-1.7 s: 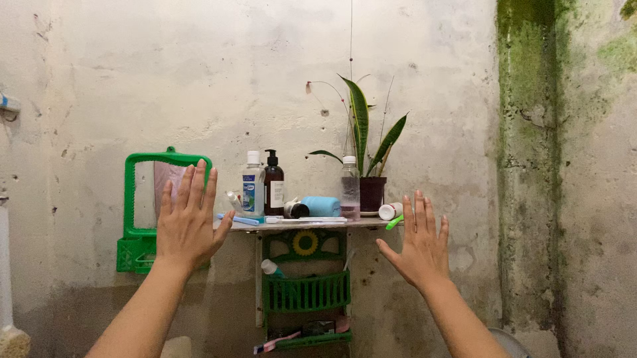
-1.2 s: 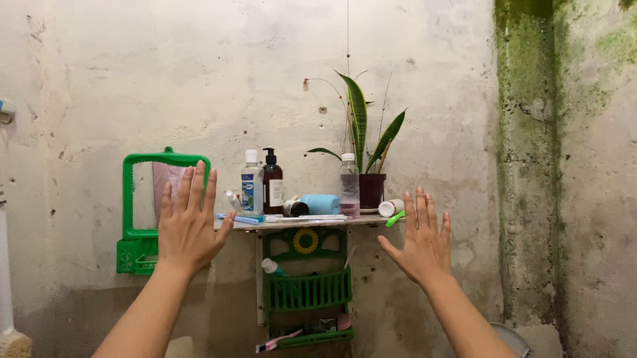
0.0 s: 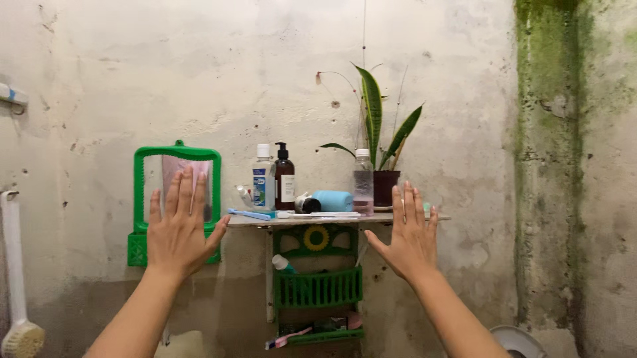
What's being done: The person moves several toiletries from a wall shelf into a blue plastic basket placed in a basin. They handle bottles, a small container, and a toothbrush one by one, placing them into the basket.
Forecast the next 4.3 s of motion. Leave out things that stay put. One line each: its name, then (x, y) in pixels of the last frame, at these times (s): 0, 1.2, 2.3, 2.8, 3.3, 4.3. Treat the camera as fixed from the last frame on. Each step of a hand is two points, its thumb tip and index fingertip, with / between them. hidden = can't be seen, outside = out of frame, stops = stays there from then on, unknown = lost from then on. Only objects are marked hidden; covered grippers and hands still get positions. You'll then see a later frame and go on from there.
clear mouthwash bottle with white cap: (263, 180) (263, 180) (263, 180) (263, 180) (258, 178) (374, 163)
left hand: (227, 218)/(200, 173) (291, 205)/(270, 164) (259, 213)/(233, 170) (232, 196)/(217, 172) (234, 196)/(222, 170) (314, 185)/(305, 161)
right hand: (367, 232)/(397, 186) (344, 213)/(370, 171) (306, 205)/(318, 173) (245, 181)/(267, 149) (243, 181)/(263, 158) (349, 168)/(383, 151)

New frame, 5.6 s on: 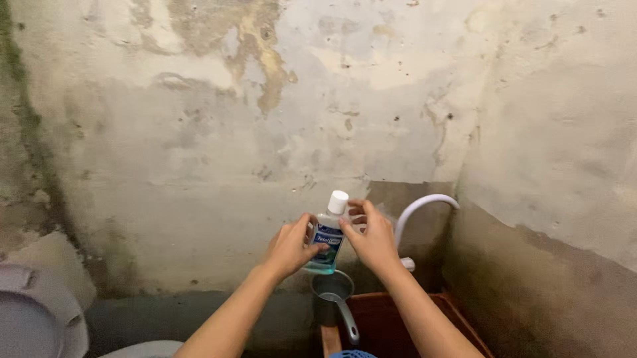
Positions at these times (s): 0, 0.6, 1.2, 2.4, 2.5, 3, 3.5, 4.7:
clear mouthwash bottle with white cap: (327, 237) (353, 315) outside outside stops
gray water dipper: (333, 293) (333, 293) (333, 293) (333, 293) (333, 293) (333, 293) (332, 290) (433, 292)
left hand: (327, 248)/(313, 224) (342, 328)/(334, 286) outside/(330, 321) outside outside (334, 350)/(318, 320) (307, 289)/(296, 269) (399, 335)/(379, 296)
right hand: (340, 221)/(350, 202) (359, 293)/(367, 277) outside/(401, 348) outside/(374, 343) outside/(376, 341) (373, 326)/(375, 316) (335, 301)/(339, 307) (493, 319)/(496, 331)

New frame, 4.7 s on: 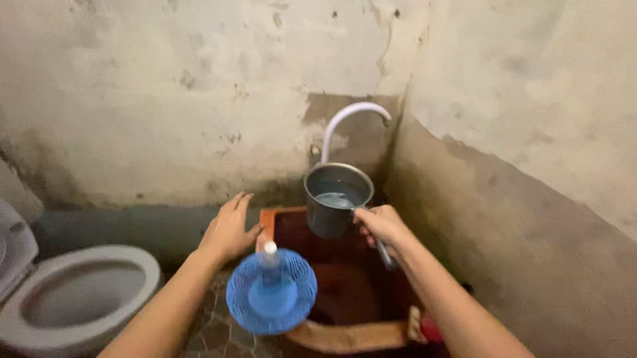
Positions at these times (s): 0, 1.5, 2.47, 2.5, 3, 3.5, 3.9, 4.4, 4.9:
clear mouthwash bottle with white cap: (271, 267) (271, 267) (264, 266) (264, 267) (260, 240) (252, 229) (249, 228) (240, 227) (240, 227)
gray water dipper: (338, 200) (395, 327) (402, 299) stops
blue plastic basket: (271, 291) (271, 291) (270, 290) (270, 291) (265, 269) (254, 246) stops
left hand: (261, 228)/(247, 193) (279, 357)/(264, 307) (228, 268)/(229, 273) (230, 273)/(233, 277) (227, 266)/(234, 269) (222, 248)/(233, 252) (224, 248)/(233, 252) (221, 246)/(229, 250) (222, 248)/(228, 256)
right hand: (357, 215)/(358, 225) (427, 329)/(448, 349) (255, 248)/(253, 238) (255, 247)/(254, 240) (257, 220)/(256, 214) (249, 211)/(247, 205) (251, 213)/(248, 204) (244, 214)/(241, 205) (246, 215)/(245, 200)

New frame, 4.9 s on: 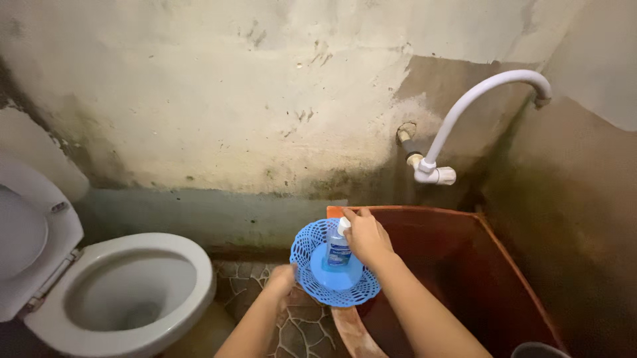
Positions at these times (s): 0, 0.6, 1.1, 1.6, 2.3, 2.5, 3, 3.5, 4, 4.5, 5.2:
left hand: (296, 264)/(301, 272) (262, 168)/(230, 73) unknown
right hand: (346, 233)/(344, 209) (348, 181)/(378, 84) unknown

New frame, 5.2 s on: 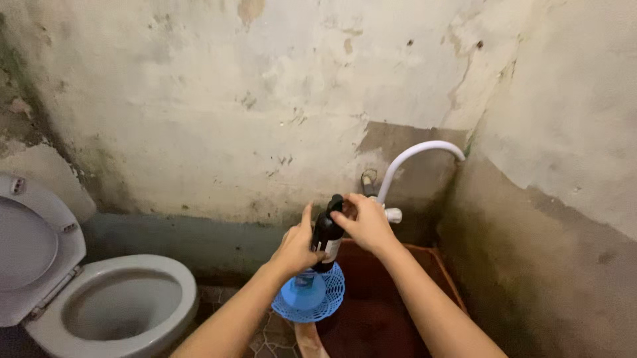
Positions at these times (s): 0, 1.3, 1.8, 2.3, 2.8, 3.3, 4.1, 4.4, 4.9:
brown pump bottle: (327, 239) (305, 253) (305, 253) (303, 248) (300, 252) hidden hidden hidden hidden
left hand: (324, 257)/(306, 199) (294, 250)/(299, 229) (290, 250)/(294, 226) (289, 247)/(291, 219) (223, 172)/(203, 127) unknown
right hand: (335, 217)/(344, 206) (308, 249)/(314, 240) (309, 248)/(322, 230) (304, 241)/(318, 217) (250, 173)/(263, 129) outside unknown

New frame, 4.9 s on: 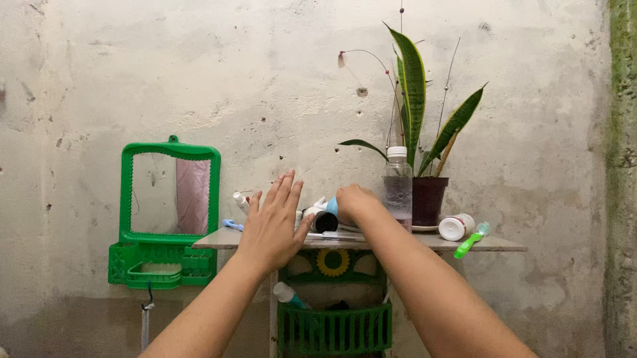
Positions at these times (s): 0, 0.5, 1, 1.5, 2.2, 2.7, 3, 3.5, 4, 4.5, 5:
light blue pump bottle: (334, 208) (342, 166) (625, 287) hidden hidden hidden hidden hidden hidden hidden hidden
left hand: (311, 216)/(297, 180) (329, 201)/(311, 161) outside/(580, 243) unknown
right hand: (345, 212)/(345, 204) (335, 171)/(356, 146) (635, 326)/outside unknown

